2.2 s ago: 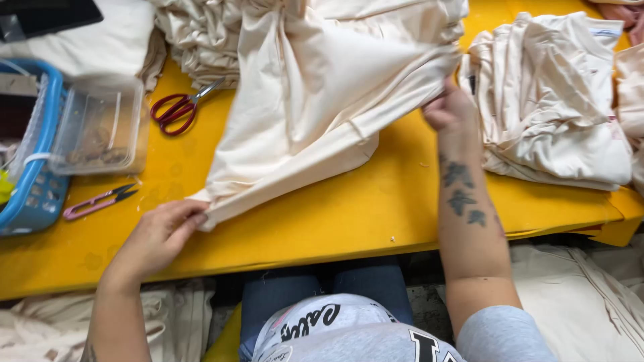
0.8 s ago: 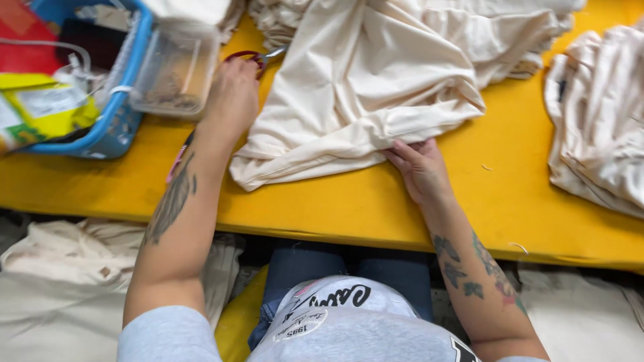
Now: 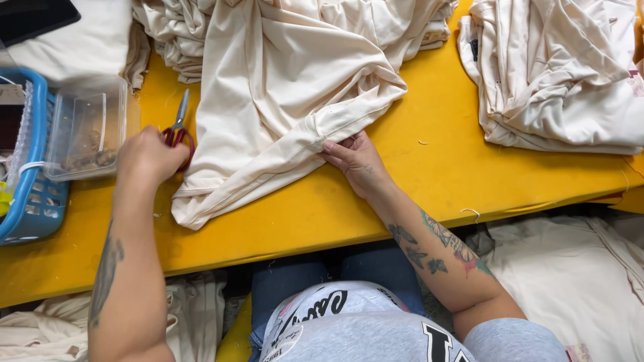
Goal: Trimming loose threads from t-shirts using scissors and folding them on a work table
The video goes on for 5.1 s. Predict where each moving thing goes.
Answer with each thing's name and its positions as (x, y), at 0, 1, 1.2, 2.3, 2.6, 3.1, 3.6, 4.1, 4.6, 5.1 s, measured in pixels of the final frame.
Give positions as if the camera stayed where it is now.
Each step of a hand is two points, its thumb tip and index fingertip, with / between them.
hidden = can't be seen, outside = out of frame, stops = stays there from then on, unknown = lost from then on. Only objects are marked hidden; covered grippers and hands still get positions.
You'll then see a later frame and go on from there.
red-handled scissors: (178, 129) (295, 152) (294, 152) (293, 154) (294, 154) (277, 157) (286, 157) (286, 157) (290, 157) (289, 161)
left hand: (181, 154)/(164, 149) (274, 180)/(283, 141) (272, 179)/(282, 141) (271, 178)/(279, 149) (273, 178)/(282, 144) (258, 186)/(265, 149) (263, 179)/(269, 147) (266, 182)/(271, 147) (268, 181)/(274, 150) (268, 184)/(276, 155)
right hand: (323, 143)/(335, 124) (326, 140)/(337, 117) (326, 141)/(336, 118) (327, 141)/(333, 124) (323, 145)/(328, 127) (336, 132)/(334, 125) (332, 133)/(331, 125) (332, 134)/(333, 125) (327, 140)/(336, 121) (324, 142)/(332, 125)

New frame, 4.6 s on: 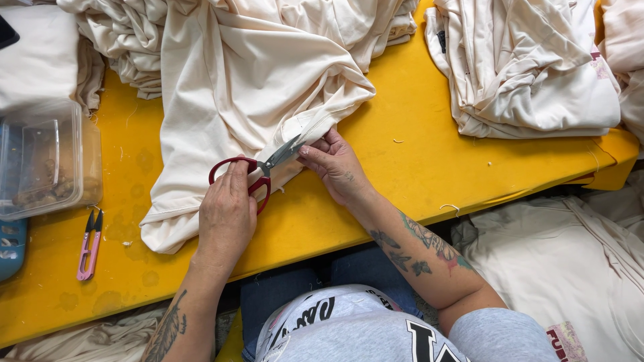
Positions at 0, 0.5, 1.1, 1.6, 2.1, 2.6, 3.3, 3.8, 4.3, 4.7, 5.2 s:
cream t-shirt: (252, 101) (251, 102) (253, 102) (251, 103) (251, 103) (250, 105) (250, 104) (251, 105) (252, 106) (254, 114) (263, 134)
red-handled scissors: (263, 168) (263, 172) (250, 165) (242, 185) (235, 189) (248, 188) (253, 183) (254, 182) (190, 172) (120, 210) (118, 221)
left hand: (243, 194)/(246, 162) (244, 197)/(249, 167) (244, 191)/(239, 164) (239, 203)/(229, 185) (223, 216)/(219, 190) (231, 215)/(233, 178) (233, 213)/(239, 177) (234, 211)/(239, 179) (190, 200)/(174, 180) (130, 230)/(102, 227) (269, 172)/(260, 155)
right hand: (299, 148)/(307, 126) (297, 150)/(304, 130) (299, 146)/(302, 130) (321, 128)/(319, 120) (288, 161)/(286, 147) (289, 169)/(292, 149) (283, 176)/(284, 156) (283, 175)/(283, 157) (300, 147)/(299, 140) (328, 132)/(316, 124) (363, 208)/(363, 174)

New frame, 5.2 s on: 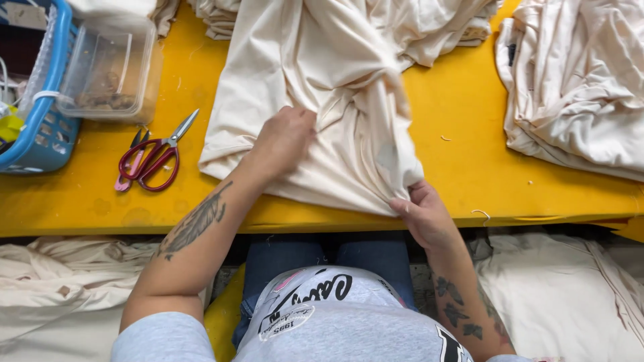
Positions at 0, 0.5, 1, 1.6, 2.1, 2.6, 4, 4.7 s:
cream t-shirt: (322, 101) (391, 95) (371, 94) (365, 91) (361, 98) (378, 127) (364, 117) (344, 136)
left hand: (317, 139)/(312, 121) (215, 107)/(212, 92) (219, 132)/(219, 113) (209, 127)/(216, 115) (204, 129)/(208, 116) (223, 143)/(232, 141) (161, 0)/outside (278, 122)/(281, 123)

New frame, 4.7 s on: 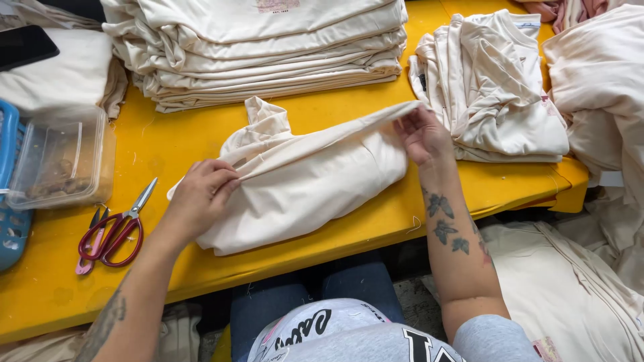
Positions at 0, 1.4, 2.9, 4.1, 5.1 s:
cream t-shirt: (302, 181) (315, 179) (323, 177) stops
red-handled scissors: (126, 220) (126, 220) (288, 220) (290, 219) (291, 224)
left hand: (236, 182)/(240, 182) (245, 261)/(245, 257) (266, 248)/(275, 211) (265, 243)/(276, 213) (262, 244)/(271, 230)
right hand: (421, 101)/(418, 110) (451, 120)/(451, 134) (333, 201)/(336, 193) (330, 206)/(333, 198) (341, 199)/(339, 197)

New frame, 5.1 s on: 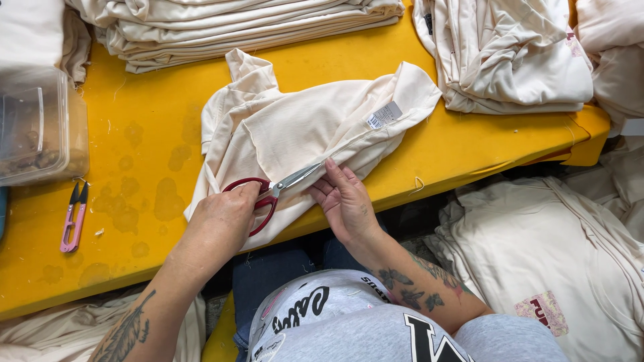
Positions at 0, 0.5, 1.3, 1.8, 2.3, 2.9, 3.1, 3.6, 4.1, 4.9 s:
red-handled scissors: (274, 191) (282, 179) (290, 174) (290, 177) (296, 171) (306, 165) (306, 166) (308, 169) (320, 160) (327, 160)
left hand: (246, 213)/(254, 198) (258, 207)/(267, 177) (261, 201)/(270, 180) (260, 199)/(266, 188) (268, 195)/(276, 173) (277, 194)/(286, 170) (276, 192)/(284, 174) (275, 188)/(281, 179) (287, 185)/(296, 161) (292, 184)/(297, 171)
right hand: (326, 161)/(324, 160) (326, 162)/(333, 154) (323, 167)/(326, 158) (333, 156)/(334, 151) (345, 152)/(351, 145) (338, 160)/(346, 149) (338, 159)/(346, 148) (370, 137)/(374, 136) (364, 148)/(374, 136) (355, 155)/(365, 144)

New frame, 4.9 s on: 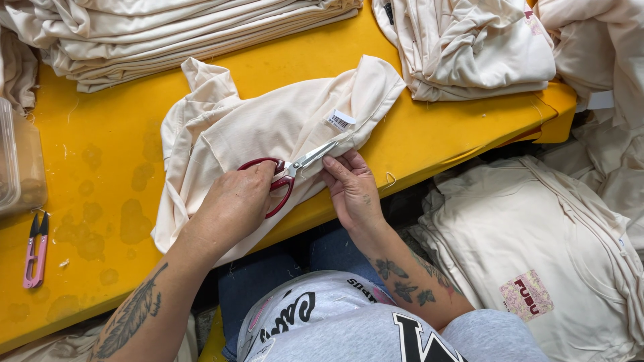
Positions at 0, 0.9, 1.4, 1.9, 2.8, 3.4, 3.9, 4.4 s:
cream t-shirt: (270, 136) (269, 135) (269, 135) (270, 135) (267, 140) (225, 172) (225, 186) (197, 192)
red-handled scissors: (289, 169) (294, 166) (297, 164) (296, 164) (274, 178) (29, 240) (49, 260) (61, 250)
left hand: (262, 194)/(266, 180) (266, 191)/(275, 171) (269, 189)/(277, 166) (267, 190)/(273, 174) (267, 199)/(263, 180) (67, 250)/(53, 243) (59, 282)/(37, 266) (64, 266)/(41, 266)
right hand: (323, 158)/(332, 146) (320, 162)/(329, 148) (326, 159)/(329, 151) (321, 163)/(324, 154) (330, 141)/(325, 144) (362, 111)/(346, 90) (283, 191)/(285, 162) (267, 162)/(260, 153)

